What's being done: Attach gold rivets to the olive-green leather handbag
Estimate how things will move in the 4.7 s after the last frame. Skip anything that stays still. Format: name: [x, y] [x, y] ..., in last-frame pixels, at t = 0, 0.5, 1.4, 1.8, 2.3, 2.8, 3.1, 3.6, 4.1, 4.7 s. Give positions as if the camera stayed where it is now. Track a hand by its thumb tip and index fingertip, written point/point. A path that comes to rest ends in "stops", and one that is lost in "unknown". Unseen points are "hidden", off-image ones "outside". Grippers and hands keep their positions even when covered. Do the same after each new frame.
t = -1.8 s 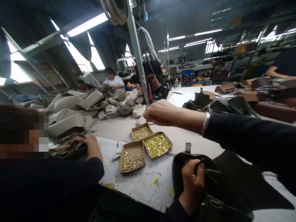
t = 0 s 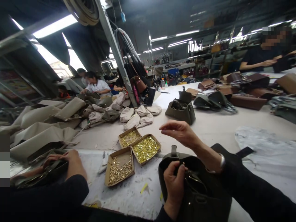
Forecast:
olive-green leather handbag: [198, 188] [205, 187] [204, 184] [204, 184] [204, 185] [204, 185] [204, 185] [206, 187] [207, 188] [206, 190]
small gold rivet: [163, 151] [193, 162] [199, 161] [197, 161] [194, 162] [195, 162] [195, 162] [195, 162] [196, 161] hidden
left hand: [182, 165]/[184, 166] [189, 165]/[190, 168] [190, 164]/[190, 167] [192, 165]/[193, 168] [194, 168]/[197, 167] [194, 166]/[196, 165] [195, 167]/[198, 166] [194, 167]/[197, 167] [195, 171]/[200, 167] [172, 158]/[176, 146]
right hand: [160, 132]/[159, 131] [196, 164]/[196, 164] [201, 161]/[201, 162] [200, 161]/[199, 161] [198, 165]/[198, 167] [198, 164]/[198, 167] [199, 163]/[195, 160] [198, 163]/[195, 162] [199, 162]/[196, 163] [197, 169]/[197, 171]

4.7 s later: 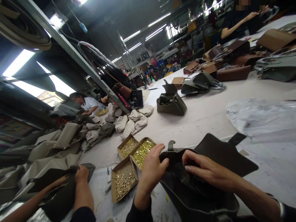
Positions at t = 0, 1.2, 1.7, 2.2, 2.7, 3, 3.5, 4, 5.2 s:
olive-green leather handbag: [199, 187] [195, 184] [196, 184] [197, 189] [199, 193] [201, 192] [191, 185] [184, 170] [194, 213]
small gold rivet: hidden hidden hidden hidden hidden [192, 144] hidden hidden [136, 182]
left hand: [165, 161]/[167, 147] [169, 158]/[175, 154] [174, 160]/[178, 154] [173, 155]/[174, 152] [169, 158]/[174, 151] [175, 190]/[180, 182] outside/[205, 206] [170, 207]/[168, 197] [168, 193]/[160, 172]
right hand: [186, 168]/[187, 170] [187, 163]/[187, 162] [188, 160]/[189, 159] [188, 159]/[188, 158] [189, 157]/[190, 156] [194, 148]/[195, 147] [193, 134]/[196, 132] [207, 120]/[211, 118] [140, 181]/[140, 178]

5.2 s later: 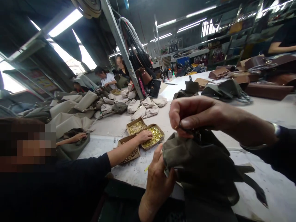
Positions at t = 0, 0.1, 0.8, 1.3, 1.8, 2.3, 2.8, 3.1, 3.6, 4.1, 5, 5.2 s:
olive-green leather handbag: [203, 171] [202, 174] [200, 179] [201, 173] [201, 169] [201, 166] [200, 167] [198, 167] [195, 165] [192, 165] [191, 163] [192, 162]
left hand: [172, 164]/[169, 147] [169, 165]/[164, 151] [161, 176]/[167, 158] [168, 159]/[166, 147] [167, 152]/[164, 144] [168, 148]/[167, 138] [169, 145]/[171, 137] [169, 142]/[170, 138] [166, 141]/[164, 135] [165, 138]/[162, 135] [164, 140]/[164, 138] [163, 141]/[164, 138]
right hand: [179, 127]/[180, 125] [172, 146]/[172, 144] [181, 153]/[181, 154] [171, 143]/[173, 142] [176, 134]/[175, 134] [177, 131]/[177, 131] [177, 131]/[177, 130] [178, 130]/[178, 129] [176, 140]/[175, 140] [171, 142]/[171, 143] [168, 140]/[168, 145] [168, 140]/[168, 145]

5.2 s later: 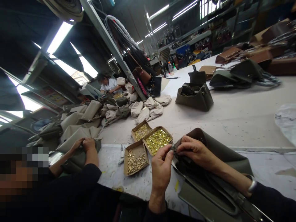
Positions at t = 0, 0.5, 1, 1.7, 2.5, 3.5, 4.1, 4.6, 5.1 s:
olive-green leather handbag: [212, 179] [213, 181] [213, 181] [212, 180] [214, 183] [214, 184] [215, 185] [209, 183] [209, 182]
left hand: [171, 151]/[172, 146] [172, 153]/[173, 147] [173, 153]/[173, 147] [173, 154]/[174, 147] [174, 154]/[174, 148] [171, 151]/[168, 147] [159, 148]/[157, 145] [150, 157]/[145, 159] [153, 154]/[148, 157]
right hand: [177, 151]/[178, 156] [177, 153]/[178, 157] [179, 153]/[185, 151] [180, 153]/[185, 149] [183, 153]/[186, 153] [179, 151]/[181, 154] [176, 153]/[178, 155] [176, 150]/[178, 155] [176, 150]/[181, 155]

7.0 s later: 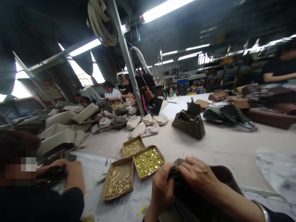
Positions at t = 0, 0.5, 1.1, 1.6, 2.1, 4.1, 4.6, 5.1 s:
olive-green leather handbag: [203, 197] [205, 189] [206, 180] [197, 176] [199, 179] [191, 174] [199, 182] [201, 190]

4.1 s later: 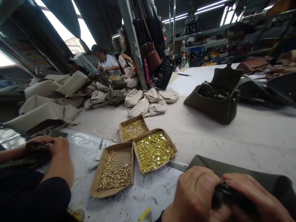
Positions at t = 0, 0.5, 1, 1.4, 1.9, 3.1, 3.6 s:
olive-green leather handbag: [240, 194] outside outside outside outside [243, 214] [244, 211]
left hand: [219, 193]/[221, 186] [205, 174]/[211, 171] [204, 172]/[202, 166] [202, 168]/[194, 161] [205, 172]/[197, 164] [201, 170]/[199, 169] [204, 170]/[199, 170]
right hand: [229, 198]/[225, 185] [227, 181]/[224, 172] outside outside [231, 195]/[216, 179] [219, 180]/[210, 176] [217, 177]/[209, 167]

